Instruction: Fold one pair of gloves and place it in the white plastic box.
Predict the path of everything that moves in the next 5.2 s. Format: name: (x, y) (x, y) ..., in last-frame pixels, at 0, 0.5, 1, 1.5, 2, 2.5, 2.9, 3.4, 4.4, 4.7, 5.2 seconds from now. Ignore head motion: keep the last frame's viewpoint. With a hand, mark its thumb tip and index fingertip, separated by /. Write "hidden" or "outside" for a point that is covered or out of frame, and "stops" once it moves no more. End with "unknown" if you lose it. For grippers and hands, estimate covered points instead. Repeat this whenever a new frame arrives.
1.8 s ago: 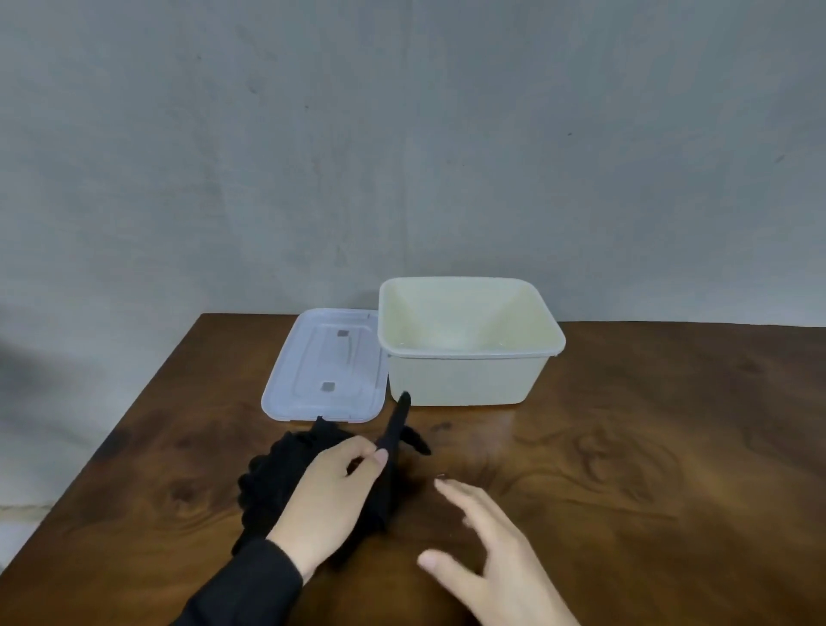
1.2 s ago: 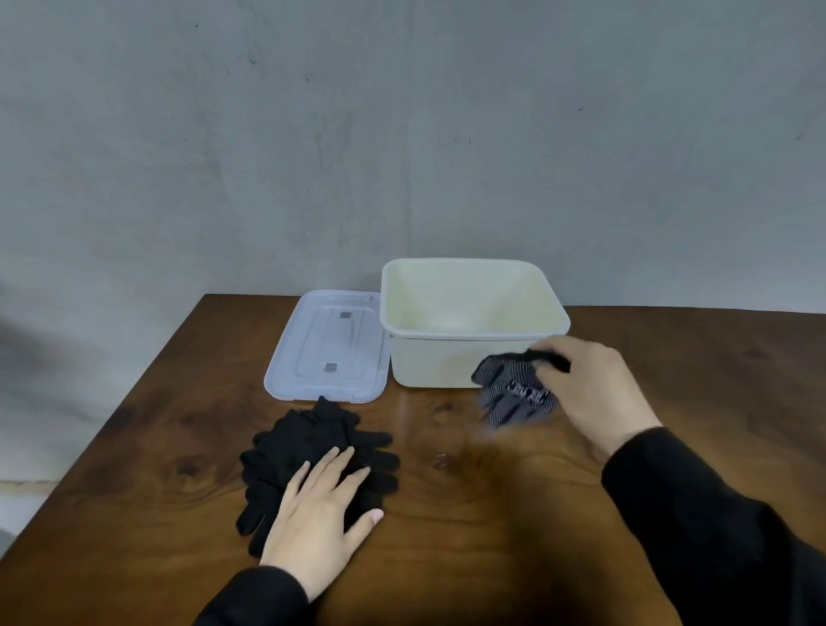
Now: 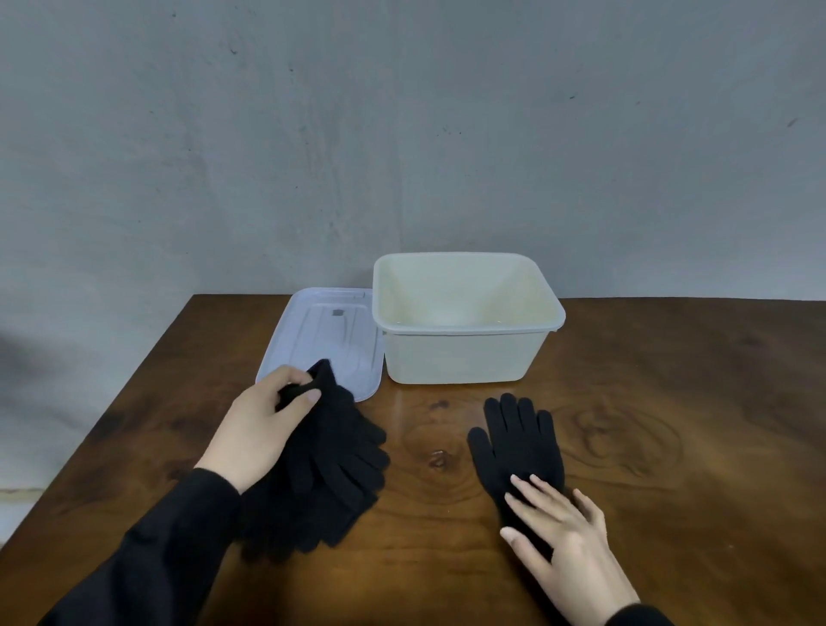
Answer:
black dotted glove: (519, 462) (519, 462) (519, 462) (519, 462) (544, 478) (569, 494) (543, 487) (529, 487) (532, 456) (526, 455) (539, 449)
black dotted glove: (328, 436) (509, 440) (570, 370) (544, 446) (550, 452) (556, 452) (534, 461) (525, 467) (529, 454) (521, 454) (534, 452)
left hand: (315, 391)/(318, 392) (485, 401)/(489, 380) (512, 391)/(528, 379) (507, 513)/(510, 510) (534, 555)/(516, 496) (526, 528)/(516, 490) (506, 495)/(484, 509) (489, 504)/(499, 478) (490, 462)/(490, 440) (470, 480)/(474, 460) (512, 478)/(511, 464)
right hand: (504, 529)/(500, 495) (513, 406)/(515, 406) (561, 407)/(564, 399) (557, 520)/(552, 514) (557, 533)/(539, 496) (556, 502)/(541, 494) (543, 504)/(540, 515) (543, 501)/(537, 489) (534, 477)/(533, 455) (541, 495)/(522, 475) (536, 473)/(525, 465)

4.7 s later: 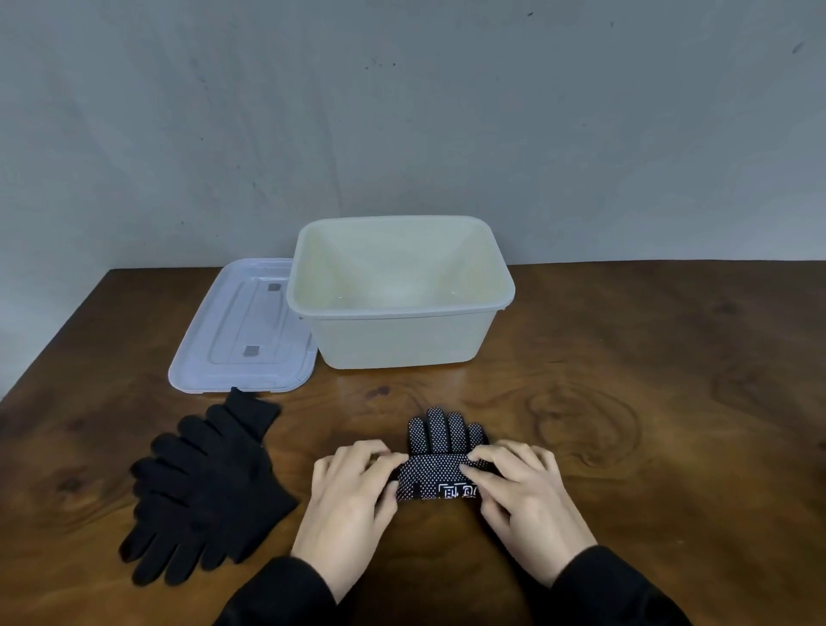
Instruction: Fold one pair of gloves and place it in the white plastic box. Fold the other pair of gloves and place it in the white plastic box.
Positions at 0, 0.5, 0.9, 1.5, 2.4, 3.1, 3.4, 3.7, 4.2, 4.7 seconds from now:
black dotted glove: (440, 472) (446, 470) (434, 457) (367, 317) (323, 297) hidden hidden hidden hidden hidden
black dotted glove: (440, 467) (451, 470) (439, 455) (444, 400) (363, 320) hidden hidden hidden hidden hidden
black dotted glove: (208, 498) (208, 498) (208, 498) (208, 498) (208, 498) (208, 498) (214, 481) (311, 465) (407, 423) (419, 462)
black dotted glove: (250, 413) (250, 413) (250, 413) (250, 413) (250, 413) (250, 413) (250, 413) (250, 413) (250, 413) (244, 431)
left hand: (398, 483)/(407, 459) (442, 483)/(446, 464) (414, 439)/(414, 436) (355, 384)/(360, 390) (363, 395)/(366, 399) (198, 497)/(209, 479) (161, 482)/(166, 470) (197, 477)/(205, 493) (263, 436)/(242, 433) (249, 437)/(254, 444)
right hand: (479, 495)/(460, 473) (470, 476)/(461, 464) (454, 443)/(423, 415) (461, 398)/(437, 387) (366, 311)/(351, 295) (279, 520)/(249, 501) (269, 491)/(268, 499) (348, 400)/(343, 417) (421, 461)/(410, 453) (426, 552)/(423, 554)

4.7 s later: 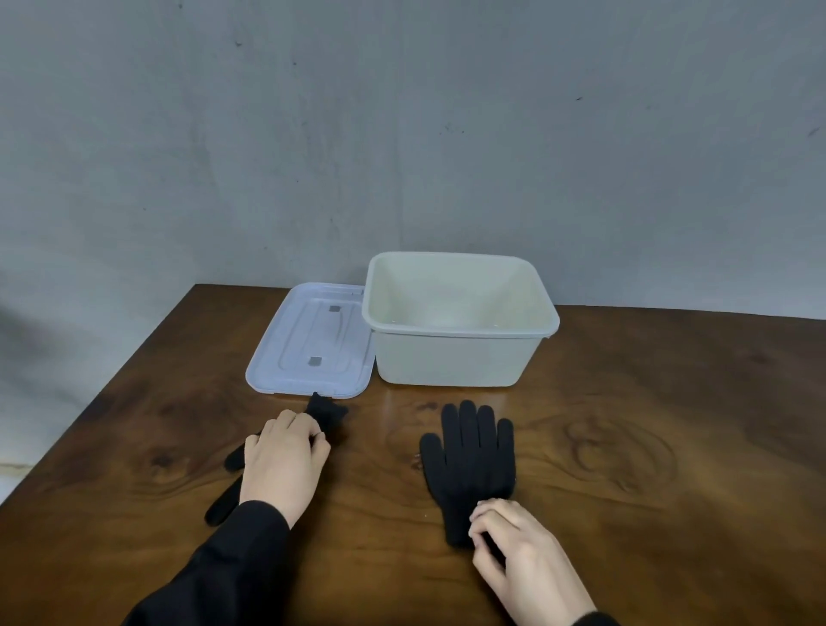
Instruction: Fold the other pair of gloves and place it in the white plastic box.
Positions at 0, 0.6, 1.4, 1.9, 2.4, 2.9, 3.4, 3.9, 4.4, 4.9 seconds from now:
black dotted glove: (470, 467) (481, 521) (481, 521) (481, 521) (481, 521) (511, 466) (518, 459) (486, 463) (482, 457) (486, 454)
black dotted glove: (307, 430) (473, 426) (462, 456) (468, 470) (471, 474) (469, 472) (470, 467) stops
left hand: (317, 432)/(321, 438) (457, 468)/(464, 463) (453, 522)/(445, 500) (433, 493)/(436, 471) (413, 498)/(441, 482) (460, 562)/(456, 500) (457, 509)/(460, 508) (447, 493)/(448, 452) (450, 505)/(453, 477) (449, 493)/(454, 487)
right hand: (474, 551)/(473, 551) (477, 403)/(471, 433) (488, 488)/(471, 476) (483, 536)/(468, 523) (508, 550)/(485, 521) (498, 532)/(482, 503) (486, 515)/(476, 503) (487, 492)/(493, 458) (486, 511)/(477, 474) (493, 495)/(482, 491)

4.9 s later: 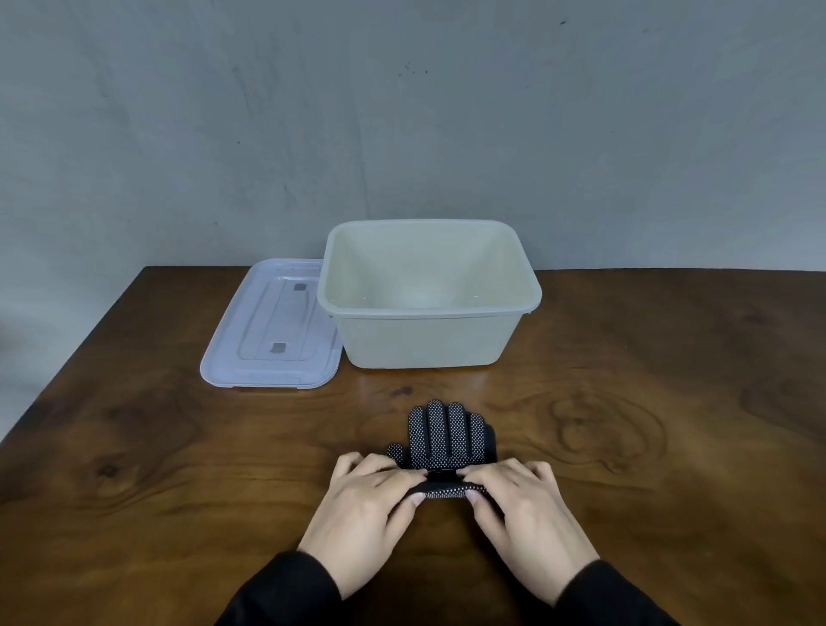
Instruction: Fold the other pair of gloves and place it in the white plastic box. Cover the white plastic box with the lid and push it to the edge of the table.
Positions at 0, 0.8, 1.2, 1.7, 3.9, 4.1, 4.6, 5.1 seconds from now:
black dotted glove: (450, 465) (445, 453) (440, 441) (443, 447) hidden hidden hidden hidden
black dotted glove: (445, 456) (445, 451) (440, 441) (442, 449) (481, 362) (481, 362) hidden hidden
pale blue plastic lid: (275, 323) (275, 323) (275, 323) (275, 323) (358, 232) (430, 269) (430, 310) (435, 285)
white plastic box: (426, 294) (426, 294) (426, 294) (426, 294) (426, 294) (426, 294) (429, 390) (433, 360)
left hand: (421, 492)/(428, 482) (429, 484)/(432, 453) (423, 427)/(428, 413) (410, 420)/(410, 416) (147, 92)/(192, 142) (316, 211)/(322, 217) (340, 275)/(351, 285) (341, 291)/(335, 260)
right hand: (468, 492)/(458, 486) (457, 484)/(448, 454) (452, 435)/(440, 422) (439, 441)/(420, 428) (512, 228)/(540, 172) (548, 251)/(550, 221) (538, 297)/(534, 280) (525, 288)/(532, 260)

